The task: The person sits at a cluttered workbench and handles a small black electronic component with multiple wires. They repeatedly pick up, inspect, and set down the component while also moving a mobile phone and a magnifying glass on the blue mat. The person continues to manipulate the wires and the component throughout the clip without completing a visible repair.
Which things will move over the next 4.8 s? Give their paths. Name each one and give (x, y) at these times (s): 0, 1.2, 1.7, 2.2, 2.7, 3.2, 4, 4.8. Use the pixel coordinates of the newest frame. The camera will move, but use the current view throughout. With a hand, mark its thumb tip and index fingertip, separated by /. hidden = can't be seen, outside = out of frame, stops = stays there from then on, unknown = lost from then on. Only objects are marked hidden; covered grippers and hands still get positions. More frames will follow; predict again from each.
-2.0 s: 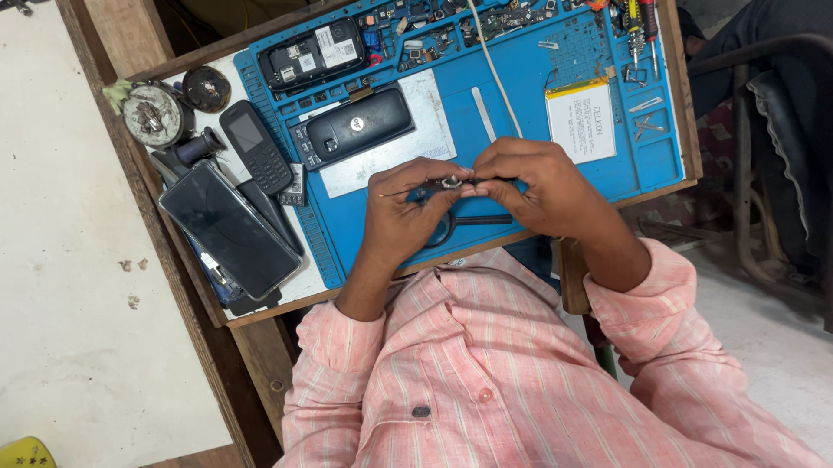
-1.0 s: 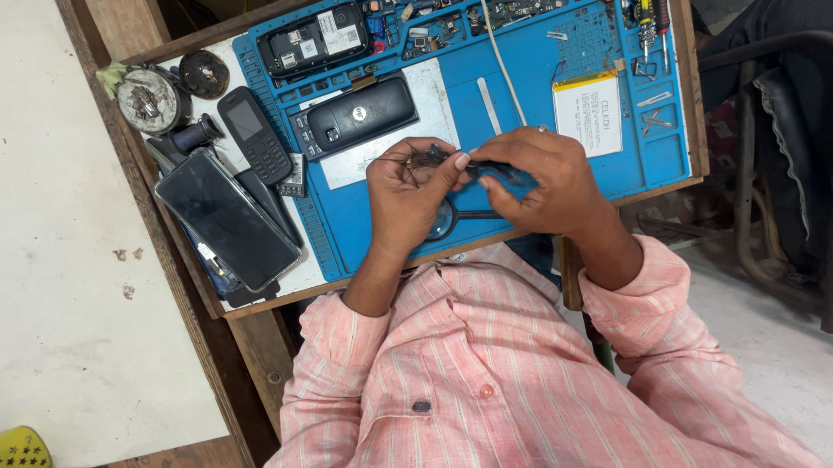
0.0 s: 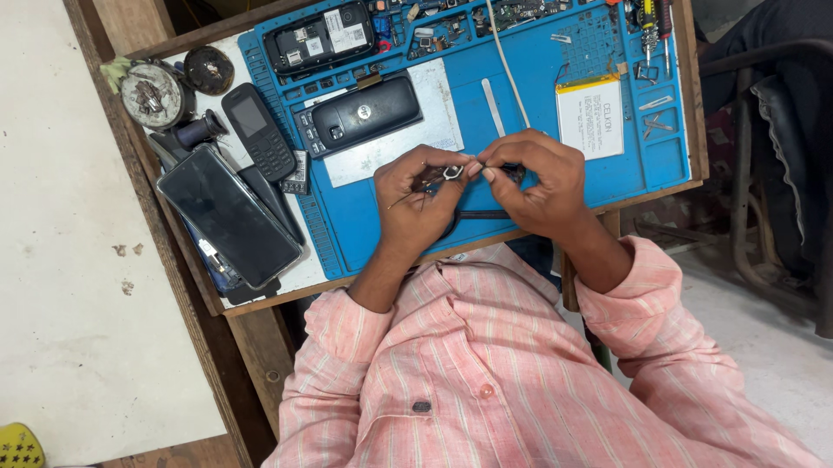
small black electronic component with wires: (454, 173) (445, 187) (447, 191) (452, 155) (460, 141) (443, 148) (468, 150) (456, 150)
left hand: (470, 167)/(466, 159) (450, 175)/(452, 163) (455, 183)/(454, 173) (436, 157)/(425, 142) (465, 169)/(435, 106) (458, 160)/(432, 119) (470, 177)/(431, 107) (473, 159)/(475, 151)
right hand: (490, 169)/(494, 160) (477, 169)/(476, 159) (470, 186)/(475, 171) (477, 182)/(480, 139) (511, 152)/(514, 137) (493, 162)/(494, 135) (485, 164)/(492, 145) (476, 168)/(477, 161)

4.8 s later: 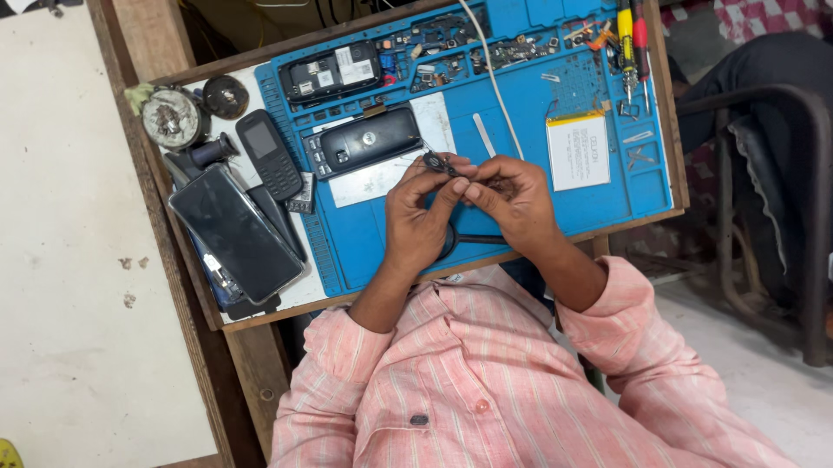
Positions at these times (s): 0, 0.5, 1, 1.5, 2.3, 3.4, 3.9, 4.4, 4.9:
small black electronic component with wires: (450, 172) (361, 198) (365, 223) (357, 192) (373, 200) (375, 207) stops
black phone with open back and white labels: (331, 73) (331, 73) (347, 67) (469, 150) (418, 187) stops
small narrow circuit board: hidden hidden hidden (292, 46) (292, 46) (322, 53) (352, 54) (324, 62) (318, 75)
left hand: (467, 180)/(468, 173) (360, 193)/(362, 186) (371, 238)/(373, 239) (349, 203)/(359, 215) (361, 212)/(374, 204) (363, 222)/(373, 220) stops
right hand: (468, 188)/(469, 182) (464, 164)/(467, 137) (360, 92)/(335, 40) (458, 179)/(448, 120) (372, 117)/(358, 80) (342, 64)/(341, 47) (366, 55)/(366, 54) (336, 62)/(328, 46) (326, 79)/(320, 56)

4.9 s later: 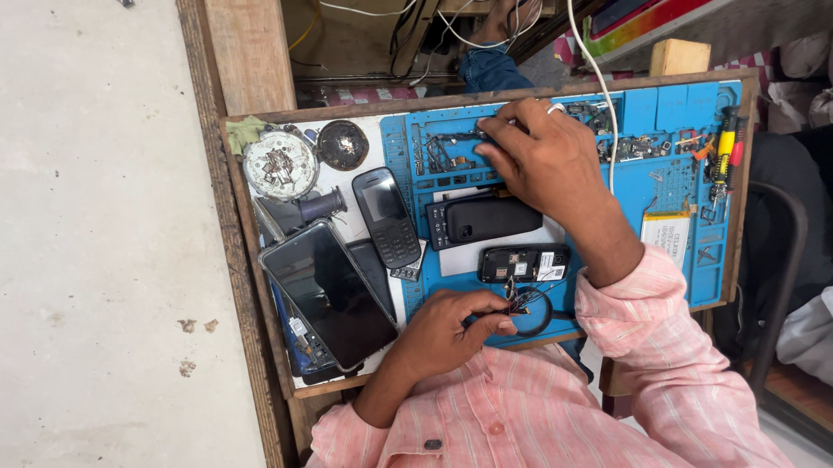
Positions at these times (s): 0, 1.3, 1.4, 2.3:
right hand: (480, 152)/(485, 128) (520, 158)/(517, 122) (511, 157)/(512, 119) (611, 143)/(588, 126)

